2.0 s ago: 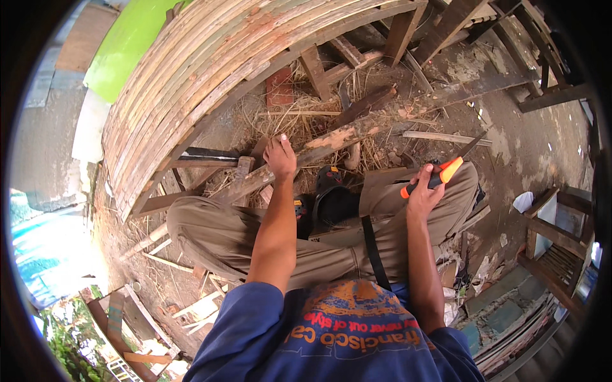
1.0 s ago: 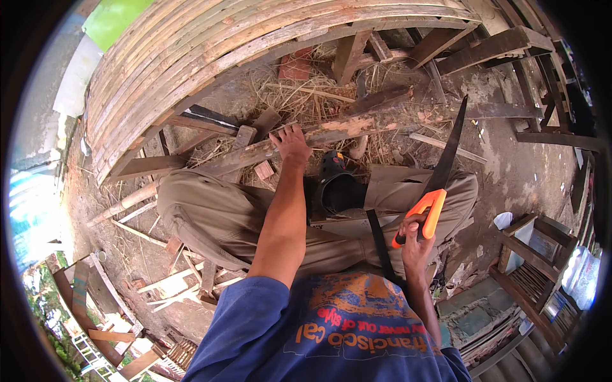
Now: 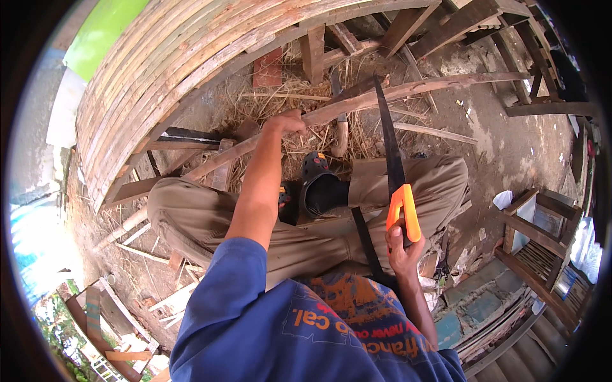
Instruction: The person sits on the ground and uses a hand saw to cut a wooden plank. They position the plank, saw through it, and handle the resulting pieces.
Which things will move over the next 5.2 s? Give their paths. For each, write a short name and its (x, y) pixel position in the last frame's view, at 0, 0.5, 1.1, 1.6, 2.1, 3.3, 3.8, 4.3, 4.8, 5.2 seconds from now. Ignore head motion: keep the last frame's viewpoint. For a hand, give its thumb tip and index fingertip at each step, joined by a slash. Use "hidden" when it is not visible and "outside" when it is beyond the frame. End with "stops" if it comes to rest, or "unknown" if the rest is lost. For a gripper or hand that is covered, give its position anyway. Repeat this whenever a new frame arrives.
hand saw with orange handle: (397, 177) (388, 182) (383, 180) (381, 176) (391, 174) (390, 170) (397, 169) stops
long wooden plank: (339, 108) (340, 106) (345, 106) (341, 113) (345, 107) (324, 111) stops
left hand: (301, 134)/(301, 119) (300, 132)/(298, 120) (301, 131)/(299, 118) (316, 133)/(305, 111) (322, 126)/(310, 110) (281, 106)/(278, 109) (288, 117)/(284, 114) (286, 119)/(285, 118) (267, 104)/(267, 112) (289, 118)/(282, 118)
right hand: (395, 226)/(394, 228) (388, 227)/(387, 229) (381, 229)/(382, 234) (380, 223)/(379, 228) (387, 221)/(388, 223) (387, 217)/(389, 218) (392, 216)/(393, 216) stops

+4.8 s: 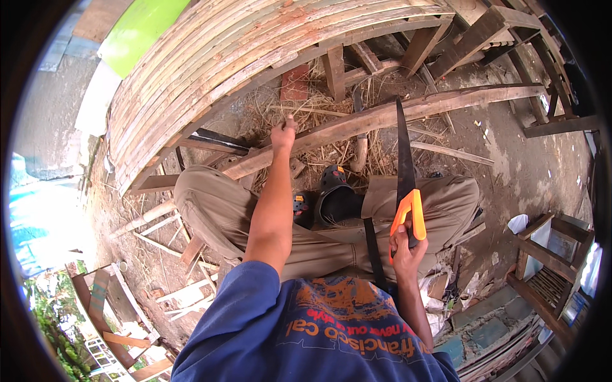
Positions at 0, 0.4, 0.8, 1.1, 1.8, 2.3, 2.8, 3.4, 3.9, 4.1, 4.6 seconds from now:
hand saw with orange handle: (406, 181) (407, 181) (403, 180) (397, 179) (396, 182) (384, 188) (367, 187) (362, 191) (362, 175) (359, 173) (360, 190)
long wooden plank: (344, 127) (348, 127) (343, 130) (345, 129) (366, 138) (365, 142) (359, 139) (361, 144) stops
left hand: (293, 116)/(293, 124) (313, 131)/(307, 131) (318, 142)/(309, 129) (337, 132)/(323, 117) (353, 156)/(335, 131) (351, 164)/(336, 138) (343, 159)/(327, 145) (346, 162)/(327, 148) stops
right hand: (401, 224)/(401, 229) (400, 224)/(400, 230) (396, 225)/(399, 229) (394, 224)/(395, 227) (394, 227)/(395, 229) (381, 230)/(384, 233) (367, 225)/(373, 227) (365, 228)/(373, 239) (367, 206)/(371, 219) (364, 209)/(368, 218) (361, 222)/(364, 231)

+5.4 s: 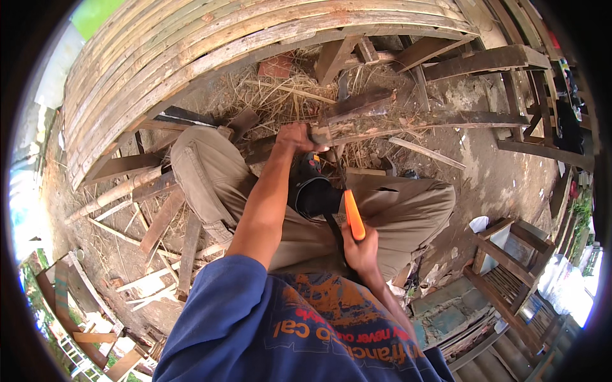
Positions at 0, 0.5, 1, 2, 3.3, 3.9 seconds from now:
hand saw with orange handle: (345, 186) (353, 199) (351, 185) (340, 130) (338, 134) (353, 186)
right hand: (345, 223)/(347, 228) (355, 237)/(358, 246) (354, 224)/(356, 235) (342, 163)/(345, 178) (339, 161)/(345, 175) (357, 230)/(354, 235)

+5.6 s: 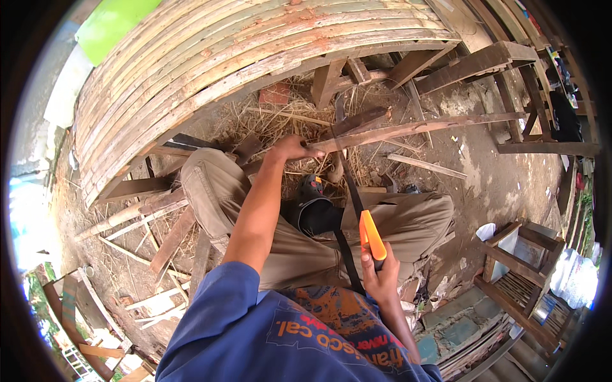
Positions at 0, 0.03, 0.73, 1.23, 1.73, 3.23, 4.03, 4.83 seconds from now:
hand saw with orange handle: (360, 205) (356, 204) (351, 197) (350, 204) (343, 208) (351, 208) (351, 214) (354, 218)
right hand: (361, 252)/(369, 244) (358, 250)/(366, 242) (356, 241)/(367, 237) (352, 248)/(363, 246) (345, 250)/(356, 250) (354, 246)/(361, 260) (355, 257)/(359, 267) (357, 260)/(362, 270)

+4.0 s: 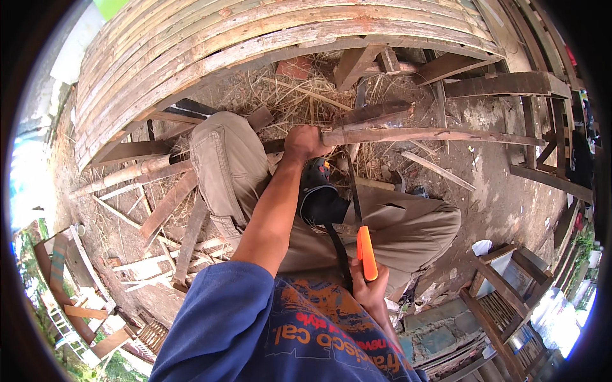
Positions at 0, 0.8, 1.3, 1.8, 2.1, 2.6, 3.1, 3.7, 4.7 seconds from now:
hand saw with orange handle: (359, 215) (360, 220) (360, 221) (362, 220) (357, 199) (353, 201) (356, 213) (351, 172) (358, 217)
right hand: (354, 261)/(356, 272) (356, 265)/(359, 275) (357, 267)/(358, 275) (359, 265)/(360, 273) (354, 244)/(356, 257) (348, 244)/(349, 260) (352, 255)/(352, 267) (347, 215)/(350, 231) (355, 256)/(357, 268)

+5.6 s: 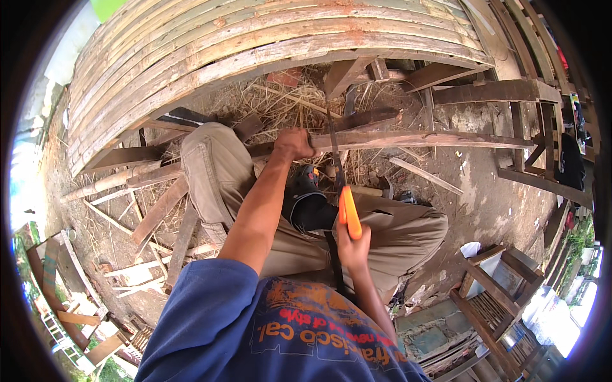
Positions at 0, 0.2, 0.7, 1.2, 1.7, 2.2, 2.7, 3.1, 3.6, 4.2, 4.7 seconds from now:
hand saw with orange handle: (341, 180) (340, 197) (344, 220) (340, 177) (334, 154) (338, 180) (348, 219) (349, 225) (341, 196) (331, 166) (366, 214)
left hand: (317, 156)/(300, 142) (312, 156)/(296, 142) (314, 155)/(297, 142) (314, 156)/(296, 143) (313, 152)/(297, 139) (311, 154)/(294, 143) (317, 154)/(301, 145) (319, 156)/(301, 150) (316, 156)/(300, 150) (312, 164)/(298, 155) (315, 156)/(298, 143)
right hand: (339, 223)/(340, 234) (340, 241)/(342, 250) (342, 261)/(345, 270) (337, 216)/(340, 226) (331, 192)/(333, 205) (335, 221)/(339, 233) (345, 264)/(347, 274) (349, 263)/(348, 273) (341, 237)/(343, 245) (325, 202)/(326, 206) (359, 258)/(359, 266)

